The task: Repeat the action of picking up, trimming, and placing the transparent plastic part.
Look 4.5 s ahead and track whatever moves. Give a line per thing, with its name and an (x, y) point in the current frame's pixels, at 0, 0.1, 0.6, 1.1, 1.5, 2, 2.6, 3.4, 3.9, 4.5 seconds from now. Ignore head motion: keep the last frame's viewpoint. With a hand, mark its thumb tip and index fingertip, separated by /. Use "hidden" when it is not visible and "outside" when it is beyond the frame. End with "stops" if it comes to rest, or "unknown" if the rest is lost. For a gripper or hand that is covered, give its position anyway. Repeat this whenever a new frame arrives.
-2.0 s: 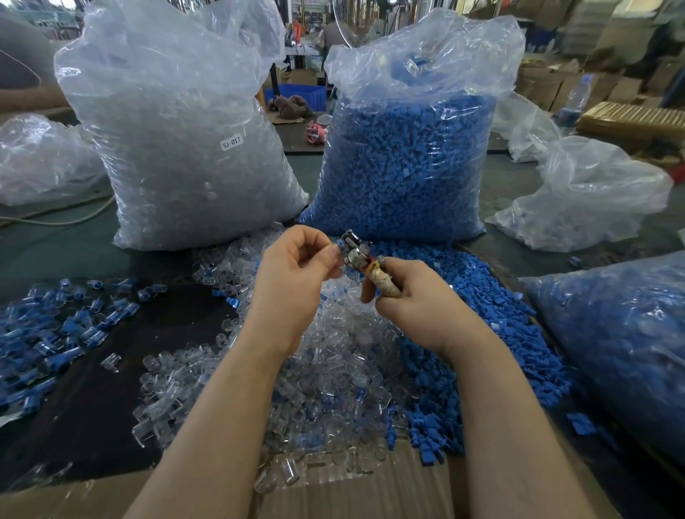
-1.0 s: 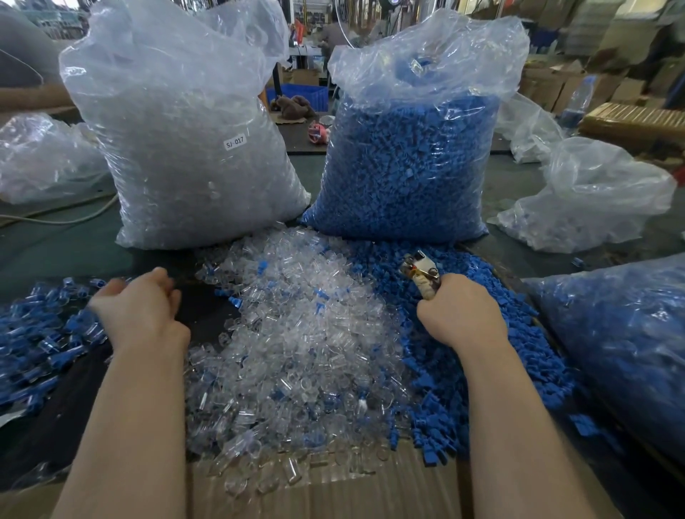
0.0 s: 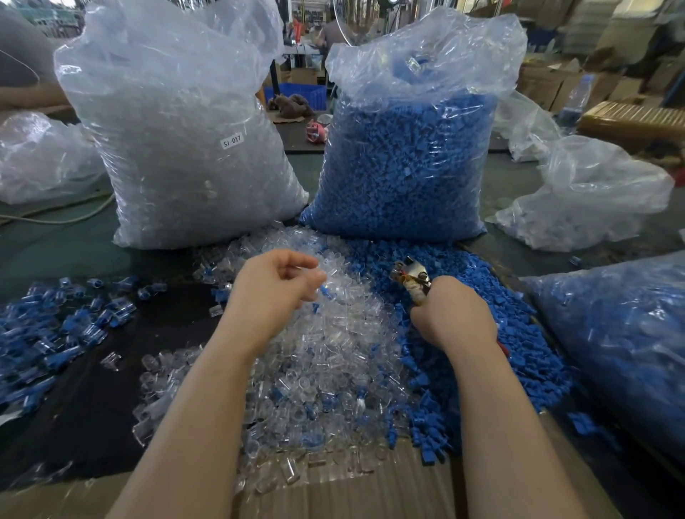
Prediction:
metal pliers with taped handles: (415, 284) (417, 284) (419, 271) (412, 256) (414, 245) (409, 237) (394, 235) (389, 235) (382, 237) (375, 262)
transparent plastic part: (312, 270) (320, 270) (312, 283) (311, 291) (326, 271) (348, 260) (341, 252) (349, 250) (348, 249) (339, 245)
small blue plastic insert: hidden hidden hidden hidden hidden hidden (368, 251) (360, 247) (357, 248) (344, 239)
left hand: (322, 272)/(319, 264) (329, 266)/(324, 261) (326, 298)/(342, 279) (328, 297)/(322, 285) (332, 285)/(334, 266) (351, 267)/(352, 252) (336, 246)/(342, 246) (354, 258)/(351, 252) (357, 253)/(352, 250) (336, 243)/(338, 243)
right hand: (421, 307)/(433, 309) (417, 305)/(433, 308) (411, 286)/(430, 291) (405, 271)/(414, 278) (396, 260)/(401, 263) (387, 253)/(388, 252) (370, 249)/(377, 260) (366, 246)/(375, 254) (363, 254)/(363, 258) (364, 293)/(358, 285)

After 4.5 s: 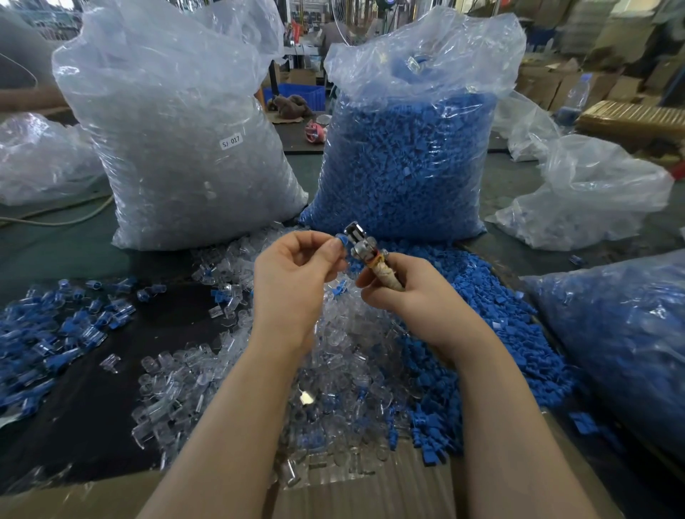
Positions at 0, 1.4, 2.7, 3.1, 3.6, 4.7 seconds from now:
metal pliers with taped handles: (375, 263) (383, 257) (415, 279) (401, 252) (395, 240) (380, 265)
transparent plastic part: (338, 246) (270, 236) hidden hidden hidden hidden
small blue plastic insert: (344, 240) (275, 232) hidden hidden hidden hidden
transparent plastic part: hidden hidden (250, 266) (345, 249) (355, 252) (344, 246)
small blue plastic insert: hidden hidden hidden hidden (364, 252) (350, 242)
left hand: (335, 244)/(337, 244) (272, 238)/(272, 236) (264, 267)/(260, 265) (348, 255)/(346, 247) (357, 257)/(353, 247) (345, 245)/(346, 240)
right hand: (363, 294)/(358, 286) (379, 278)/(380, 279) (408, 296)/(425, 302) (379, 268)/(384, 275) (371, 251)/(380, 261) (365, 288)/(370, 282)

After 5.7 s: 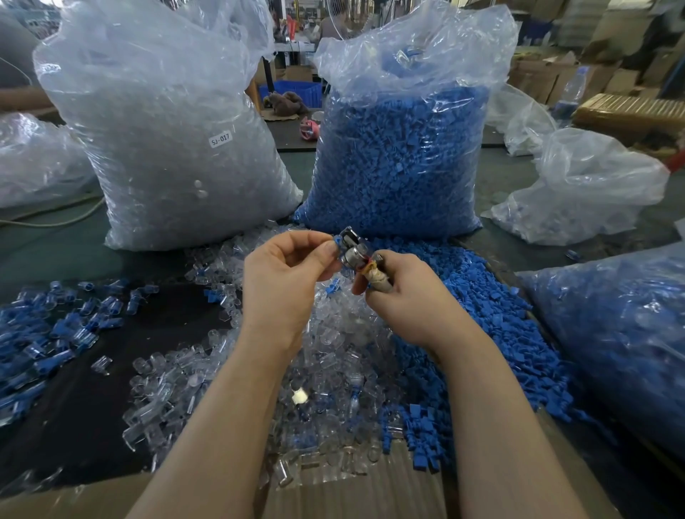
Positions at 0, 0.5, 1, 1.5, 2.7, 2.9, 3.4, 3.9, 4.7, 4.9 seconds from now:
metal pliers with taped handles: (368, 266) (406, 269) (416, 277) (407, 286) (403, 268) (395, 252) (383, 249) (379, 245) (402, 239) (393, 239)
transparent plastic part: hidden hidden hidden hidden (307, 263) (323, 270) (346, 263) (345, 269) (342, 273) (334, 268)
small blue plastic insert: hidden hidden hidden hidden hidden hidden (355, 261) (352, 269) (372, 261) (368, 252)
right hand: (369, 291)/(359, 290) (406, 280)/(414, 285) (416, 294)/(429, 297) (413, 307)/(421, 307) (399, 282)/(411, 293) (371, 272)/(377, 273) (356, 266)/(360, 271) (358, 270)/(358, 265) (370, 262)/(377, 254) (368, 258)/(366, 252)

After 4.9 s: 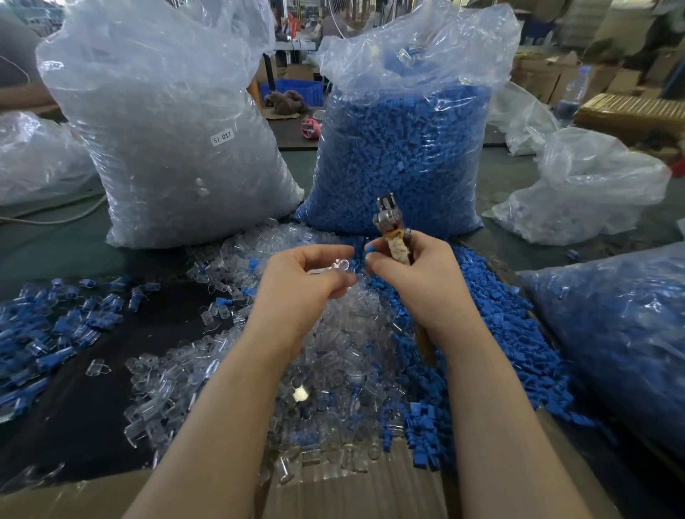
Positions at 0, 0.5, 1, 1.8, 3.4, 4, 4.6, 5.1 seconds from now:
metal pliers with taped handles: (395, 238) (392, 240) (385, 241) (383, 240) (372, 268) (396, 259) (373, 263) (338, 263)
transparent plastic part: (335, 266) (328, 257) (337, 254) (344, 251) (338, 247) hidden hidden hidden
small blue plastic insert: (369, 250) hidden hidden (353, 251) (344, 241) hidden hidden hidden
left hand: (354, 277)/(355, 250) (342, 268)/(330, 250) (339, 263)/(334, 256) (351, 252)/(351, 249) (339, 249)/(339, 244) unknown
right hand: (370, 256)/(367, 250) (357, 254)/(366, 258) (352, 258)/(358, 256) (358, 253)/(361, 255) (371, 287)/(363, 288) (389, 275)/(395, 276) (374, 279)/(385, 279) (364, 288)/(354, 250)

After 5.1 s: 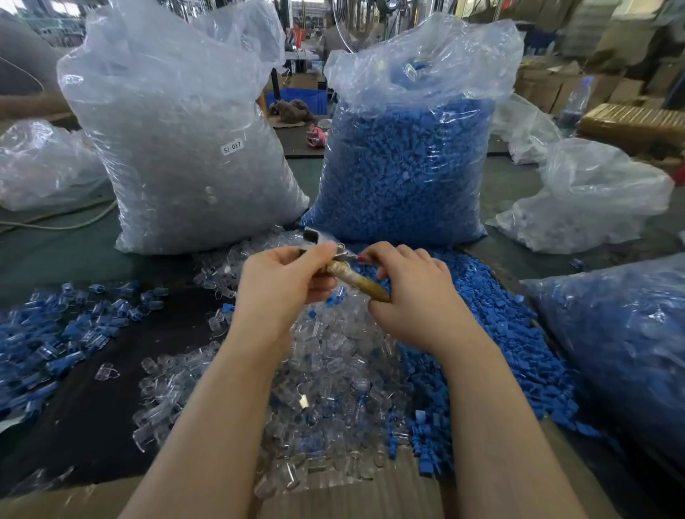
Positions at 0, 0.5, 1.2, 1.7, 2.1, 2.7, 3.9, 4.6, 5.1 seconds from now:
metal pliers with taped handles: (345, 270) (414, 273) (403, 280) (402, 274) (398, 280) (401, 255) (382, 228) (379, 226) (373, 226)
transparent plastic part: hidden hidden hidden hidden hidden (281, 305) (321, 263) stops
left hand: (333, 241)/(335, 261) (222, 315)/(223, 304) (253, 319)/(265, 302) (293, 294)/(296, 290) (283, 291)/(250, 286) (286, 309)/(284, 296) (328, 266)/(317, 268) (330, 263)/(322, 253) (332, 266)/(325, 250)
right hand: (370, 295)/(361, 257) (427, 305)/(444, 297) (420, 308)/(426, 301) (414, 295)/(421, 292) (419, 310)/(424, 310) (410, 281)/(416, 289) (367, 260)/(367, 265) (361, 257)/(363, 263) (353, 255)/(358, 265)

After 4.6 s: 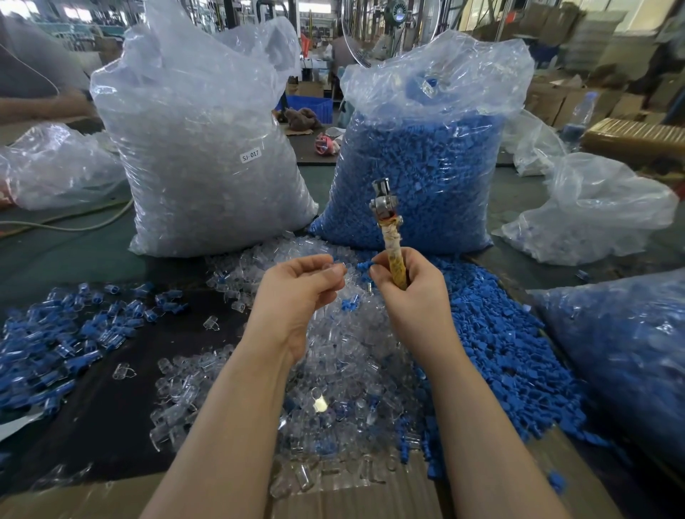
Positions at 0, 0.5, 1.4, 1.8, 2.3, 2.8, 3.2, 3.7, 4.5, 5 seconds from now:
metal pliers with taped handles: (391, 235) (386, 235) (379, 235) (372, 236) (364, 257) (361, 270) (352, 273) (349, 274) (357, 271) (404, 266)
transparent plastic part: (337, 264) (334, 265) (349, 264) (347, 264) (326, 252) (317, 245) (310, 245) (309, 245) (257, 237) hidden
small blue plastic insert: (370, 263) (365, 262) (358, 261) (355, 263) (331, 247) (321, 240) (315, 239) (314, 240) (261, 232) hidden
left hand: (343, 270)/(335, 260) (345, 273)/(338, 257) (353, 269)/(348, 264) (353, 269)/(351, 264) (328, 253)/(326, 251) (316, 245)/(318, 244) (308, 245)/(311, 244) (310, 247)/(311, 245) (260, 239)/(261, 236) (147, 293)/(152, 281)
right hand: (372, 265)/(375, 271) (365, 263)/(370, 273) (362, 261)/(370, 272) (359, 267)/(358, 275) (356, 301)/(357, 291) (361, 315)/(358, 296) (362, 315)/(360, 299) (365, 321)/(359, 298) (365, 311)/(363, 295) (413, 289)/(418, 287)

